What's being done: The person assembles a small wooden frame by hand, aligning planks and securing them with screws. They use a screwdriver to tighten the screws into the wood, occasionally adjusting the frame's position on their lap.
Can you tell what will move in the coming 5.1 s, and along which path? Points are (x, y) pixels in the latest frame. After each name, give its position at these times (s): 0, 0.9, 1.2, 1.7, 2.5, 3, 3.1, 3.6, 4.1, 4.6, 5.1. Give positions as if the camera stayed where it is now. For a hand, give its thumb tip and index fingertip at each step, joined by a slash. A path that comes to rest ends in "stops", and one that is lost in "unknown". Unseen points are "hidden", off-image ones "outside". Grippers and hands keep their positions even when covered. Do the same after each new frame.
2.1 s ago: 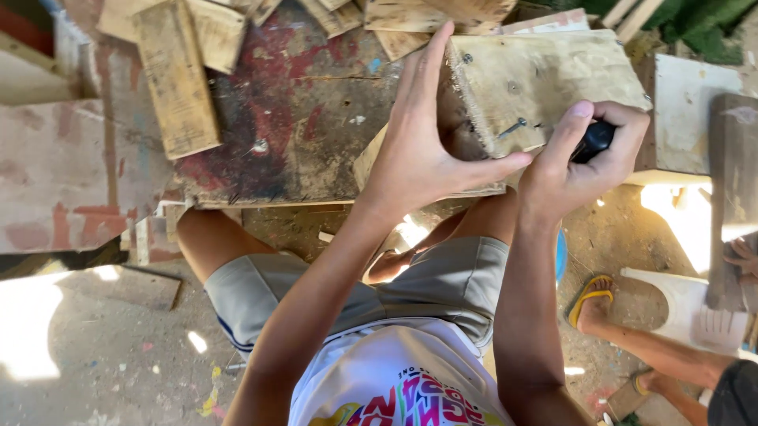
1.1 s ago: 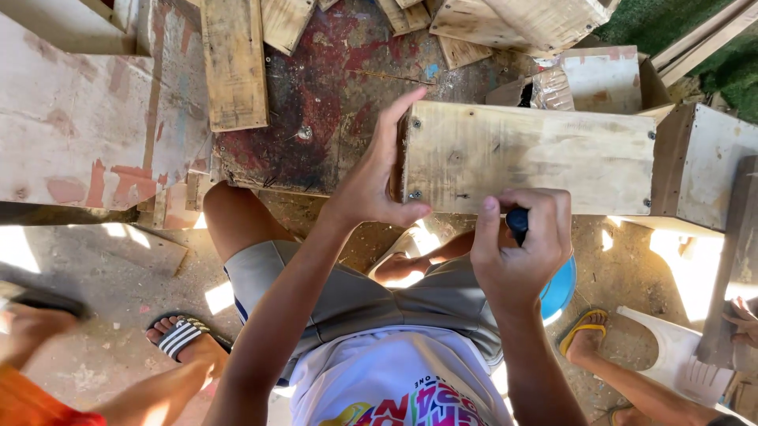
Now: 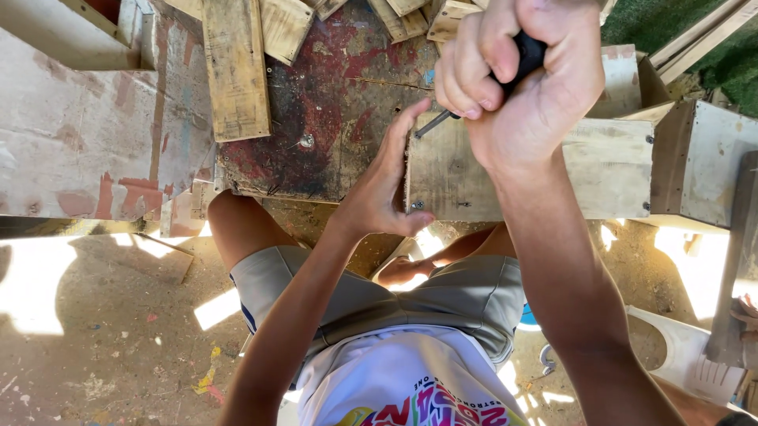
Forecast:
wooden plank frame: (529, 167) (520, 166) (513, 167) (526, 169) (507, 164) (501, 168) (518, 153) (519, 164) (504, 171) (521, 159) (513, 174)
black-handled screwdriver: (497, 77) (483, 62) (475, 58) (458, 93) (439, 68) (477, 49) (480, 56) (452, 46) (481, 57) (442, 74) (450, 118)
right hand: (528, 10)/(507, 72) (474, 20)/(511, 95) (468, 3)/(501, 63) (424, 75)/(479, 125) (432, 18)/(436, 109) outside/(507, 55) outside/(494, 69) (409, 18)/(484, 70) outside/(490, 72) (448, 83)/(448, 24) (475, 121)/(507, 90)

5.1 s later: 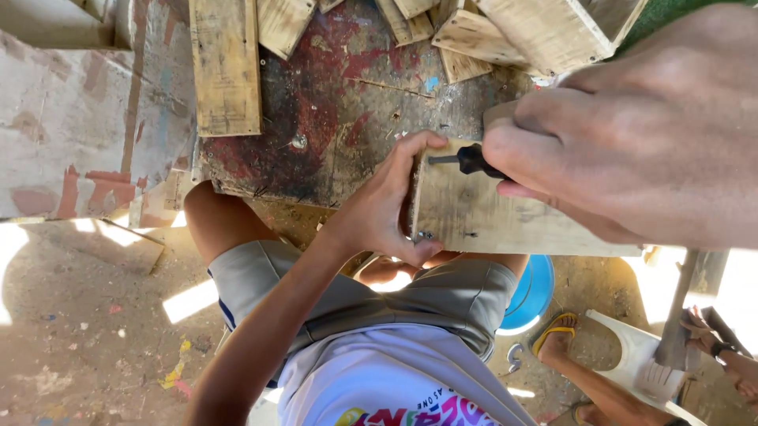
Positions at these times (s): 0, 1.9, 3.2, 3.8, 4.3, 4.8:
wooden plank frame: (527, 213) (517, 186) (425, 27) outside outside outside
black-handled screwdriver: (476, 160) outside outside outside outside outside
left hand: (435, 249)/(441, 143) (487, 152)/(428, 155) (532, 87)/(489, 93) (631, 70)/(587, 106) outside outside
right hand: (504, 168)/(541, 138) outside outside outside outside/(757, 94) outside

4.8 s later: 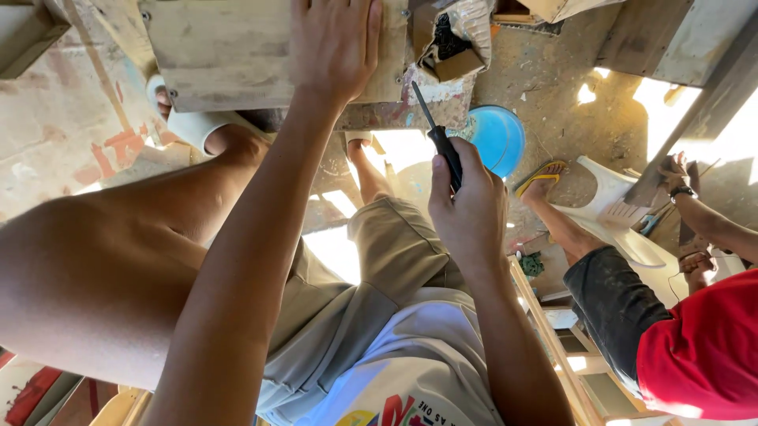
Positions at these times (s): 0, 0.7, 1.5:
black-handled screwdriver: (439, 140) (437, 121) (520, 146)
left hand: (380, 3)/(371, 7) (384, 2)/(379, 2) outside
right hand: (439, 160)/(443, 142) (439, 145)/(446, 117) (507, 170)/(528, 138)

